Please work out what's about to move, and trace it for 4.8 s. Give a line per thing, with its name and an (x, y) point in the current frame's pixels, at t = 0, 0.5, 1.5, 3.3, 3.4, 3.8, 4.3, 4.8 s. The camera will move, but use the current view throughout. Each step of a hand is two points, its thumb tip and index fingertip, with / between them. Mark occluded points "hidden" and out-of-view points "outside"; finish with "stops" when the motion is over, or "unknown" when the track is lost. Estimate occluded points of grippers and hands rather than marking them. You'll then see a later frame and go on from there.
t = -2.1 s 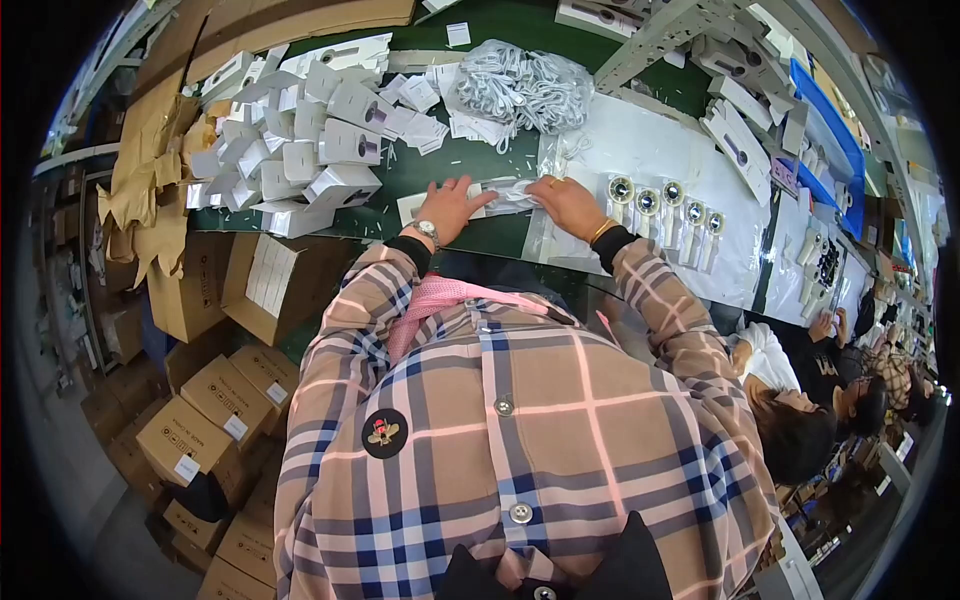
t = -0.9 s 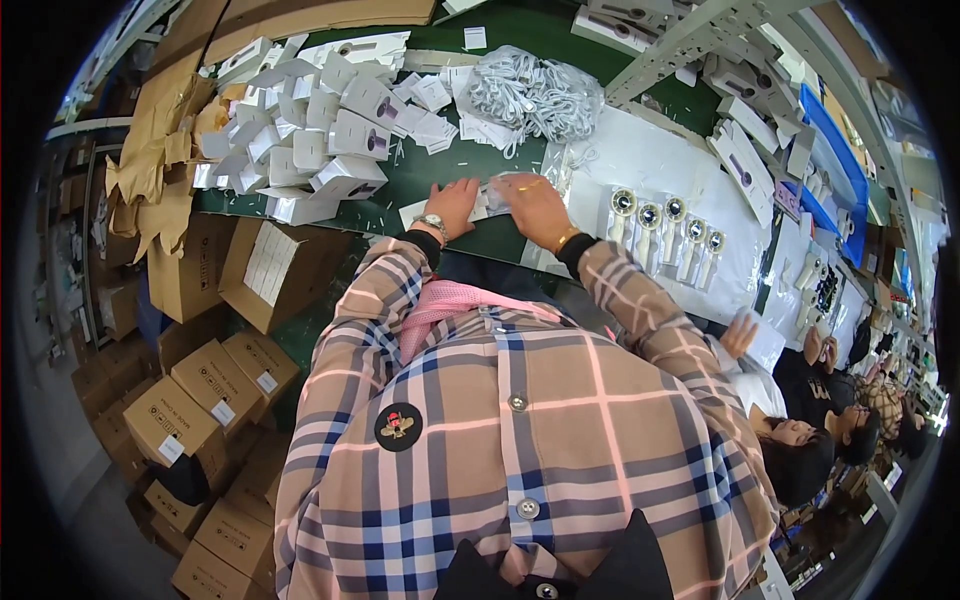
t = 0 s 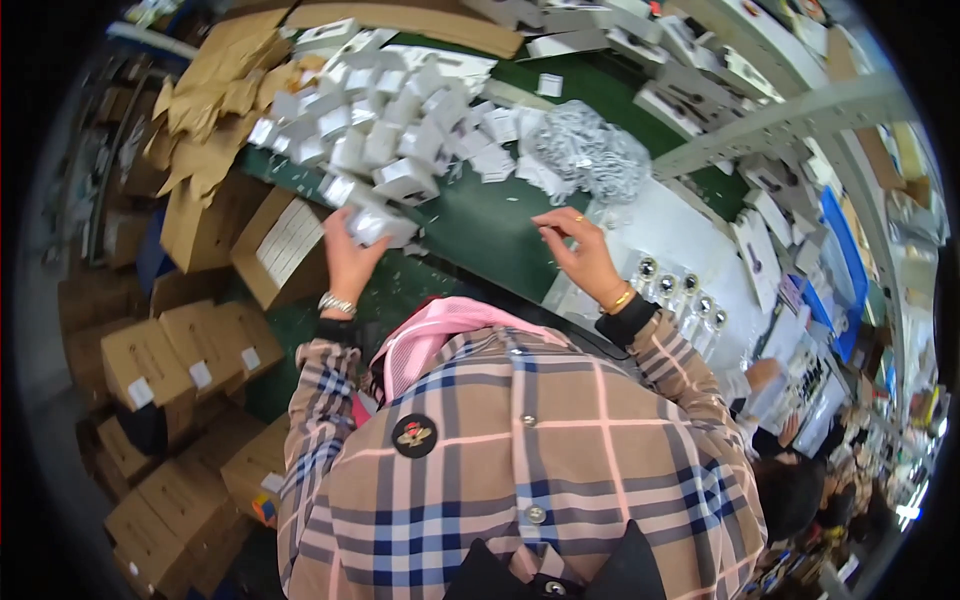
white product box: (381, 228) (363, 211) (382, 212) stops
stack of small white paper cards: hidden hidden hidden hidden hidden (550, 219) (535, 238) (535, 251)
left hand: (387, 236)/(349, 207) (375, 228)/(339, 202) (333, 255)/(325, 251) (477, 229)/(470, 191) (486, 221)/(477, 183) (559, 206)/(561, 202) (550, 228)/(554, 228) (557, 243)/(555, 246)
right hand: (546, 232)/(537, 220) (750, 202)/(749, 197) (780, 173)/(786, 175) (558, 192)/(562, 198) (562, 192)/(564, 198) (565, 234)/(564, 237) (640, 304)/(642, 303) (625, 282)/(630, 286)

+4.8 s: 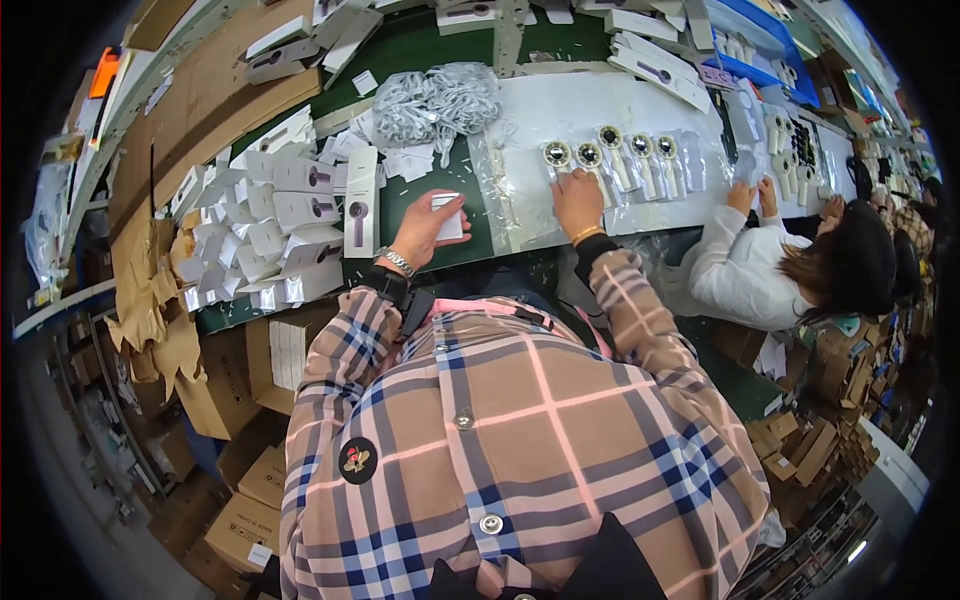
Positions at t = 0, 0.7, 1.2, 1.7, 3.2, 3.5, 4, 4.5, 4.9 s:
stack of small white paper cards: (447, 216) (482, 217) (499, 224) (497, 214) (489, 203) (491, 209) (506, 202) (498, 196) (517, 188)
left hand: (459, 196)/(463, 199) (495, 195)/(499, 203) (511, 193)/(515, 209) (505, 202)/(513, 204) (491, 187)/(493, 189) (492, 192)/(492, 192) (519, 182)/(517, 186) (503, 184)/(505, 185) (520, 180)/(509, 185)
right hand: (555, 181)/(563, 181) (514, 207)/(511, 207) (514, 204)/(515, 197) (567, 181)/(567, 181) (626, 171)/(627, 169) (618, 174)/(618, 172) (552, 183)/(551, 186) (648, 176)/(648, 176) (600, 167)/(604, 167)

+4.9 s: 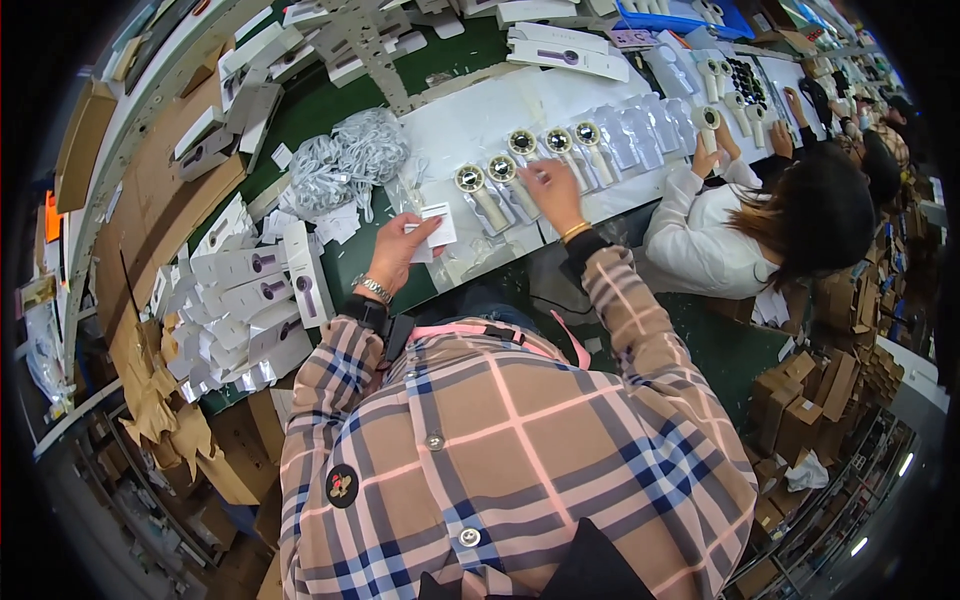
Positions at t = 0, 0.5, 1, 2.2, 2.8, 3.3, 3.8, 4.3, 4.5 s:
stack of small white paper cards: (437, 226) (402, 229) hidden hidden hidden hidden hidden hidden hidden
white box with purple fan picture: (259, 118) (259, 118) (259, 118) (259, 118) (259, 118) (266, 114) (249, 142) (322, 289) (327, 317)
handheld fan in clear tray: (482, 196) (482, 196) (482, 196) (461, 210) (444, 212) stops
handheld fan in clear tray: (595, 150) (595, 150) (595, 150) (567, 164) (558, 169) (549, 172) stops
left hand: (436, 219)/(429, 226) (395, 216)/(394, 211) (375, 222)/(377, 218) (462, 224)/(444, 217) (408, 216)/(402, 232) (275, 148)/(261, 151) (239, 166)/(239, 154) (324, 293)/(288, 256) (363, 314)/(333, 275)
right hand: (519, 177)/(526, 175) (582, 159)/(583, 154) (599, 164)/(601, 160) (555, 188)/(562, 193) (543, 187)/(551, 186) (543, 293)/(544, 290) (435, 231)/(436, 198) (347, 275)/(344, 226) (401, 284)/(380, 249)

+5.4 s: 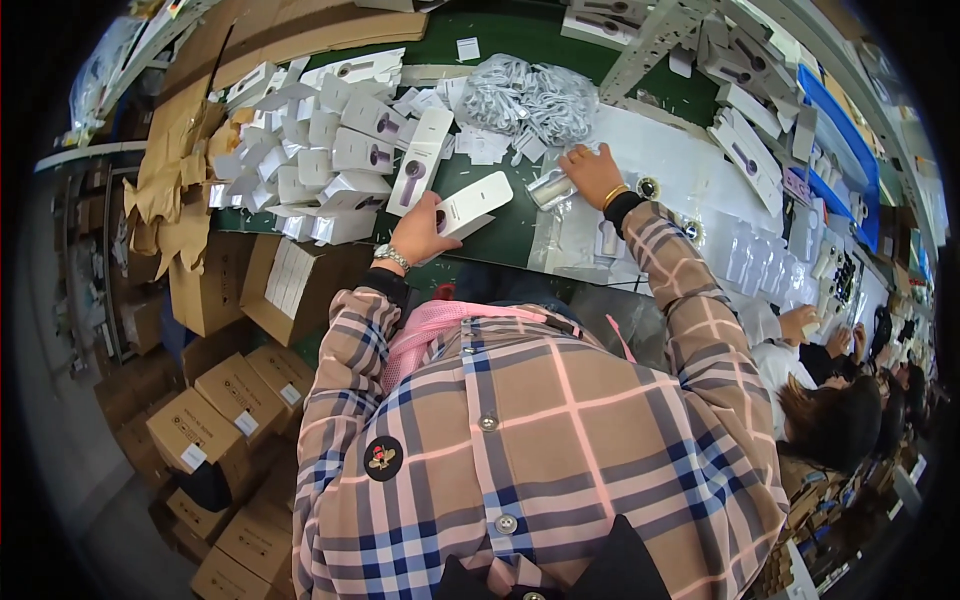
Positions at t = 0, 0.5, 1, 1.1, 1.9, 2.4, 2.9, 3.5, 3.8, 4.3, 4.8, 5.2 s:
white box with purple fan picture: (420, 160) (420, 160) (420, 160) (420, 160) (420, 160) (420, 160) (420, 160) (420, 160) (420, 160) (420, 160) (422, 155) (446, 162)
white box with purple fan picture: (473, 206) (505, 216) (501, 219) (494, 211) (465, 213) (469, 212) (468, 212) (465, 214) (474, 207) (463, 157) (482, 170) (487, 183)
coiled white cable: hidden hidden hidden hidden (530, 177) (523, 197) hidden hidden hidden hidden hidden hidden
left hand: (456, 246)/(437, 207) (479, 244)/(473, 199) (488, 244)/(495, 191) (484, 241)/(491, 192) (483, 233)/(503, 198) (487, 229)/(509, 200) (489, 229)/(500, 200) (494, 225)/(496, 187) (496, 225)/(494, 186) (482, 190)/(453, 154) (446, 172)/(423, 144) (441, 186)/(421, 157)
right hand: (575, 179)/(560, 163) (542, 220)/(524, 178) (519, 191)/(511, 206) (525, 190)/(527, 197) (540, 184)/(540, 179) (540, 202)/(534, 195) (526, 199)/(522, 195) (513, 202)/(507, 187) (527, 188)/(543, 169) (474, 168)/(534, 119) (496, 187)/(527, 151) (507, 201)/(532, 171)

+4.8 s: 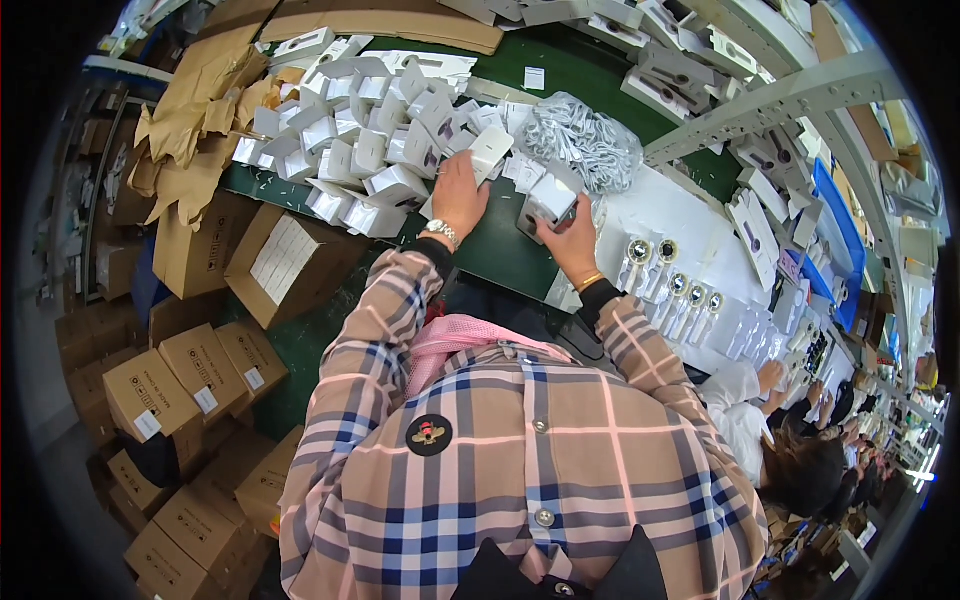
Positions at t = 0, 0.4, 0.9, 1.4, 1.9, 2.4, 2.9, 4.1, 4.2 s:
white box with purple fan picture: (471, 171) (491, 183) (369, 274) (286, 229) (301, 213) (303, 200) (264, 241) (548, 221) (560, 222)
white box with purple fan picture: (549, 204) (549, 219) (475, 186) (419, 167) (377, 185) (372, 155) (362, 152) stops
left hand: (490, 193)/(477, 160) (480, 205)/(468, 172) (383, 295)/(353, 260) (298, 233)/(281, 229) (316, 206)/(316, 204) (320, 191)/(316, 190) (277, 231)/(279, 226) (299, 108)/(296, 106) (285, 96)/(281, 95)
right hand: (537, 220)/(572, 193) (545, 235)/(572, 213) (481, 205)/(504, 175) (442, 209)/(468, 172) (408, 214)/(427, 207) (405, 186)/(431, 158) (415, 236)/(435, 201) (586, 229)/(585, 219) (591, 235)/(589, 226)

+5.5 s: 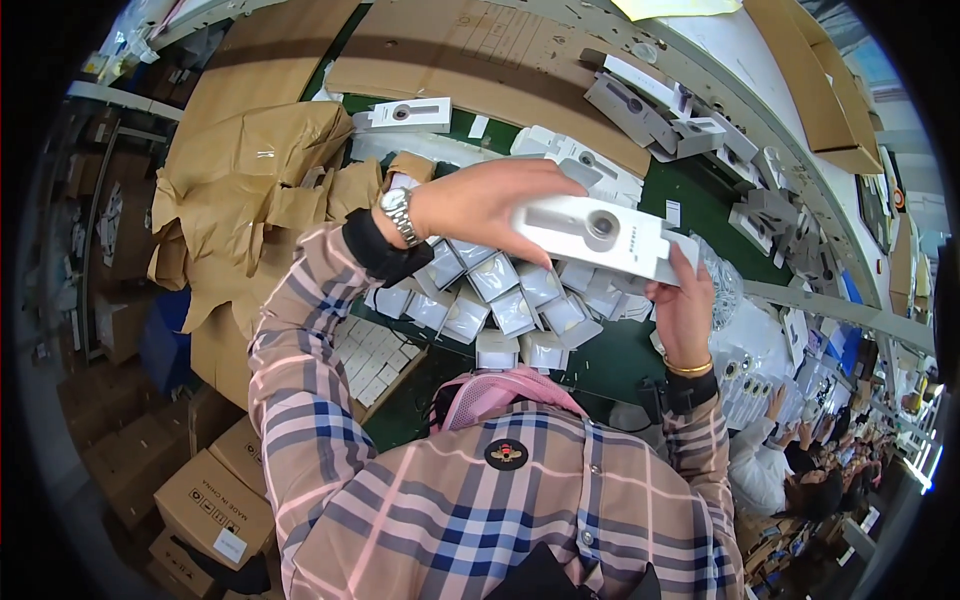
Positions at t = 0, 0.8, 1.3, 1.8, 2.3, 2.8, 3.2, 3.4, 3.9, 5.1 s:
white box with gray fan picture: (595, 234) (666, 332) stops
white box with gray fan picture: hidden (450, 185) (626, 297) (709, 329) (700, 337) stops
white box with dark fan picture: (410, 114) (410, 114) (410, 114) (408, 115) (406, 121) (393, 117) (378, 128) (416, 189) (744, 401) (641, 386)
white box with purple fan picture: (630, 114) (630, 114) (630, 114) (630, 114) (630, 114) (641, 123) (649, 129) (675, 169) (722, 230) (722, 230)
left hand: (538, 223)/(565, 177) (454, 141)/(444, 137) (595, 237)/(591, 221) (387, 110)/(370, 112) (377, 131)/(367, 127) (349, 127)/(349, 122) (328, 170)/(324, 161) (372, 243)/(362, 227) (709, 410)/(736, 406) (625, 407)/(629, 366)
right hand: (683, 252)/(672, 241) (706, 327)/(716, 315) (679, 307)/(694, 284) (738, 371)/(730, 368) (709, 287)/(705, 281) (656, 149)/(655, 152) (665, 148)/(665, 151) (698, 186)/(695, 189) (765, 391)/(767, 363) (696, 388)/(705, 386)

